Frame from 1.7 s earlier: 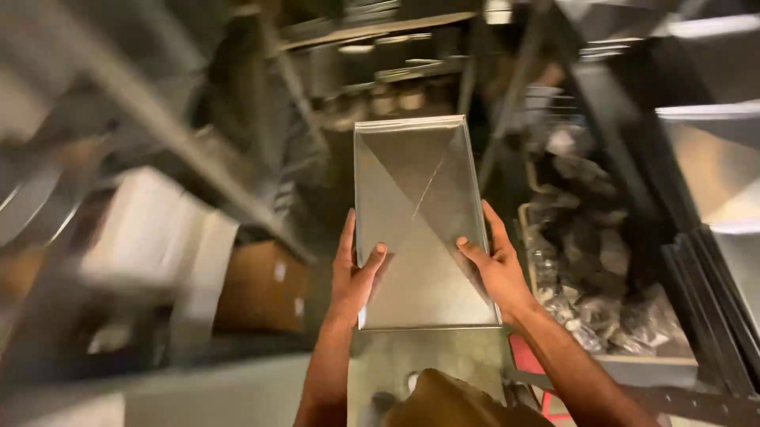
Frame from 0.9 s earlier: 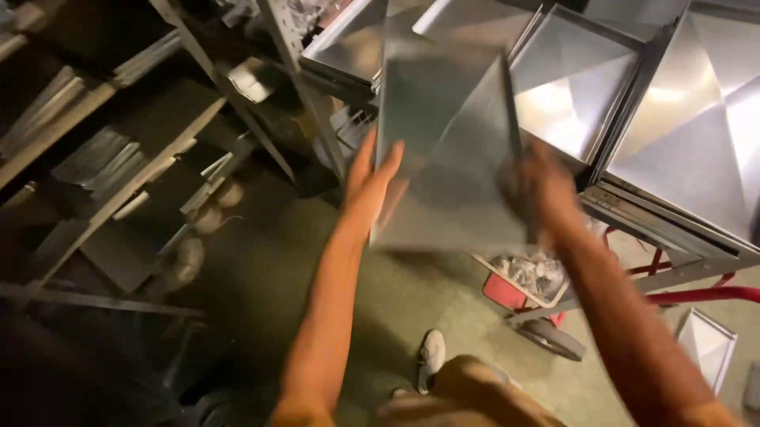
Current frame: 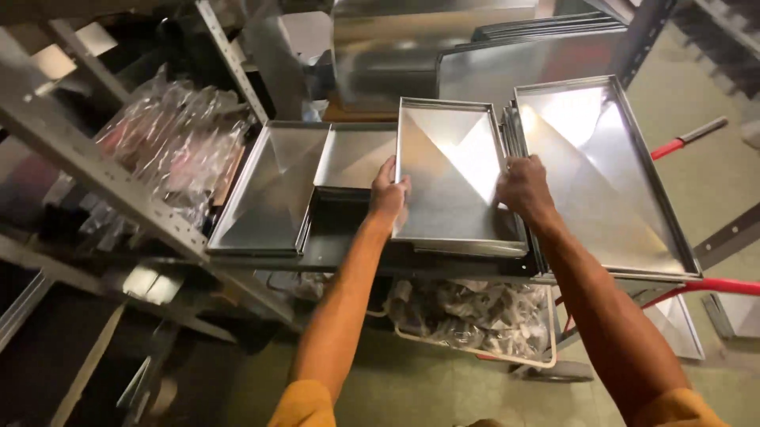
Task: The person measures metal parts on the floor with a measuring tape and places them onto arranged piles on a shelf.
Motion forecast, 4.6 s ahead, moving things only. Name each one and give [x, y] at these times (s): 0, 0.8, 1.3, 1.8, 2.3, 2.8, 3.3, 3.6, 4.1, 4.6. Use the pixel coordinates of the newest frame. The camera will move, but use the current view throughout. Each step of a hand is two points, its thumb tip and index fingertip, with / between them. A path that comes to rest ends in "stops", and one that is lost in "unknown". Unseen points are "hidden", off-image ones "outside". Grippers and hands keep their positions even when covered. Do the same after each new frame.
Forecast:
rectangular sheet-metal trays: [451, 172] [455, 175] [455, 172] [459, 188] [459, 188] hidden hidden hidden hidden hidden
left hand: [411, 184]/[397, 155] [418, 182]/[408, 160] [420, 183]/[412, 158] [409, 207]/[397, 179] [454, 384]/[453, 374] outside outside outside outside outside
right hand: [504, 178]/[502, 169] [508, 189]/[507, 181] [470, 184]/[474, 180] [471, 206]/[472, 192] [527, 410]/[527, 399] outside outside outside outside outside

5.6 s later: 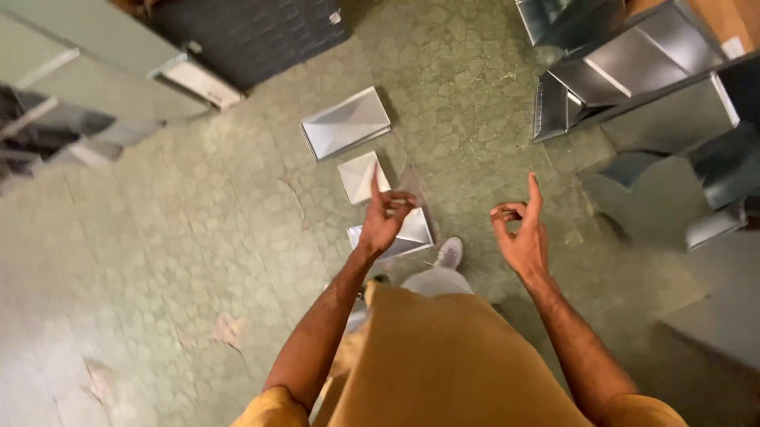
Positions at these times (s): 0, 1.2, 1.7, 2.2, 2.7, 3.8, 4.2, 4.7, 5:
yellow and black tape measure: [375, 287] [375, 287] [375, 287] [375, 287] [375, 287] [382, 256] [369, 253] [342, 273] [344, 271]
left hand: [414, 203]/[375, 168] [333, 306]/[346, 275] [315, 318]/[335, 271] [308, 277]/[331, 237] [369, 261]/[374, 258] [401, 246]/[400, 246] [387, 250]/[388, 247] [400, 253]/[401, 250] [400, 252]/[401, 249]
right hand: [495, 212]/[532, 175] [342, 402]/[382, 410] [317, 419]/outside [275, 357]/[313, 370] [365, 285]/[376, 301] [370, 253]/[387, 257] [363, 251]/[370, 254] [330, 268]/[348, 272] [333, 262]/[350, 270]

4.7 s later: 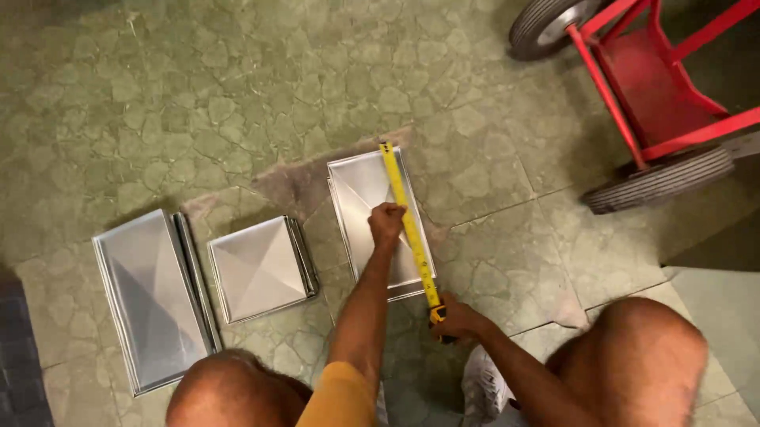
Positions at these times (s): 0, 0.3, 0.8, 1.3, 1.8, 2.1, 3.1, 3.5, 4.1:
rectangular sheet-metal trays: [373, 218] [373, 218] [373, 218] [373, 218] [373, 218] [373, 218] [373, 218] [374, 210] [378, 170]
yellow and black tape measure: [438, 316] [435, 312] [426, 293] [427, 296] [427, 296] [438, 277] [456, 254] [463, 246] hidden
left hand: [406, 208]/[402, 206] [405, 210]/[401, 209] [401, 211]/[398, 210] [403, 209]/[400, 209] [402, 209]/[399, 207] [411, 209]/[412, 199] [360, 209]/[355, 212] [354, 216]/[331, 213] [320, 174]/[315, 162]
right hand: [425, 338]/[435, 304] [414, 332]/[434, 300] [405, 305]/[424, 286] [405, 311]/[429, 291] [407, 311]/[431, 291] [421, 285]/[440, 270] [450, 222]/[443, 214] [416, 238]/[416, 228] [441, 182]/[447, 165]

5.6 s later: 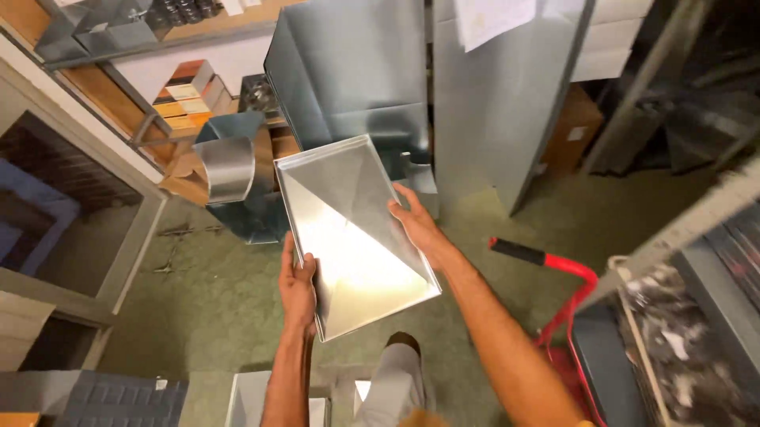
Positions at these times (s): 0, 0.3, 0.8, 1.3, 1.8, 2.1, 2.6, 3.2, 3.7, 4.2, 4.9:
rectangular sheet-metal trays: [354, 231] [392, 174] [474, 95] [581, 72] outside outside outside outside outside outside outside
left hand: [309, 258]/[290, 239] [352, 191]/[338, 169] [437, 110]/[437, 93] [541, 81]/[543, 67] [712, 53]/[729, 42] outside outside outside outside outside outside
right hand: [390, 202]/[394, 183] [420, 150]/[436, 136] [518, 108]/[529, 102] [614, 94]/[628, 92] outside outside outside outside outside outside outside

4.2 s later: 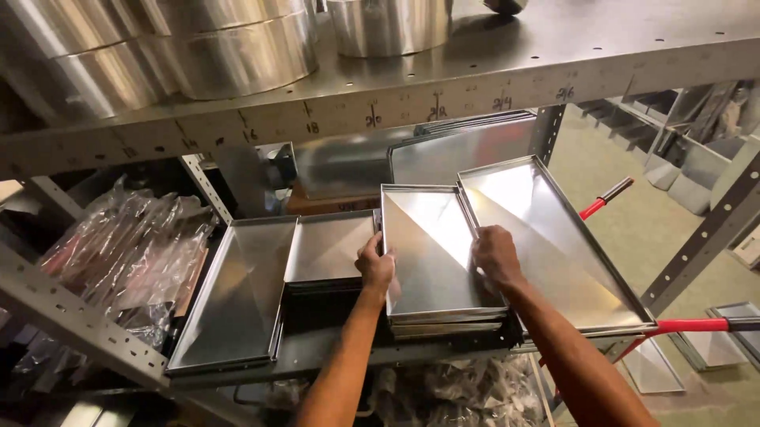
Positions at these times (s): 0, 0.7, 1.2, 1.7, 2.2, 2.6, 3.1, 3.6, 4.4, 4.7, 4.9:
left hand: [394, 249]/[380, 234] [398, 253]/[381, 236] [395, 367]/[392, 357] outside outside outside outside outside [723, 303]/[724, 311] [709, 269]/[711, 275] [710, 262]/[714, 268]
right hand: [474, 249]/[469, 251] [450, 257]/[450, 247] [484, 376]/[476, 362] outside outside outside outside outside outside outside outside

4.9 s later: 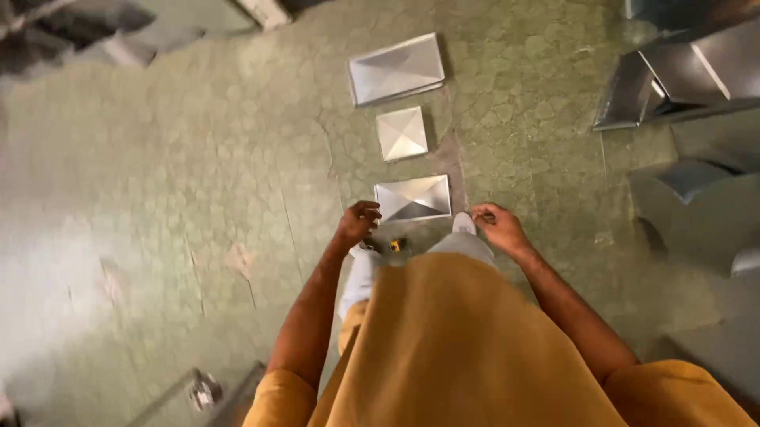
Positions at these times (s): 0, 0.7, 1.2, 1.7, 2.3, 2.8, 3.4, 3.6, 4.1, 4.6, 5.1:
left hand: [375, 213]/[380, 205] [355, 202]/[363, 202] [330, 203]/[325, 207] [294, 192]/[272, 188] [272, 139]/[272, 142] [286, 141]/[288, 143] [294, 128]/[297, 131] [295, 110]/[298, 115] [297, 86]/[301, 91] [294, 92]/[298, 96] [295, 95]/[298, 100]
right hand: [472, 218]/[472, 209] [376, 253]/[386, 244] [326, 279]/[339, 271] [289, 273]/[304, 269] [268, 217]/[283, 217] [286, 221]/[300, 218] [294, 212]/[307, 211] [296, 197]/[310, 198] [287, 160]/[302, 163] [289, 176]/[302, 177] [296, 179]/[309, 179]

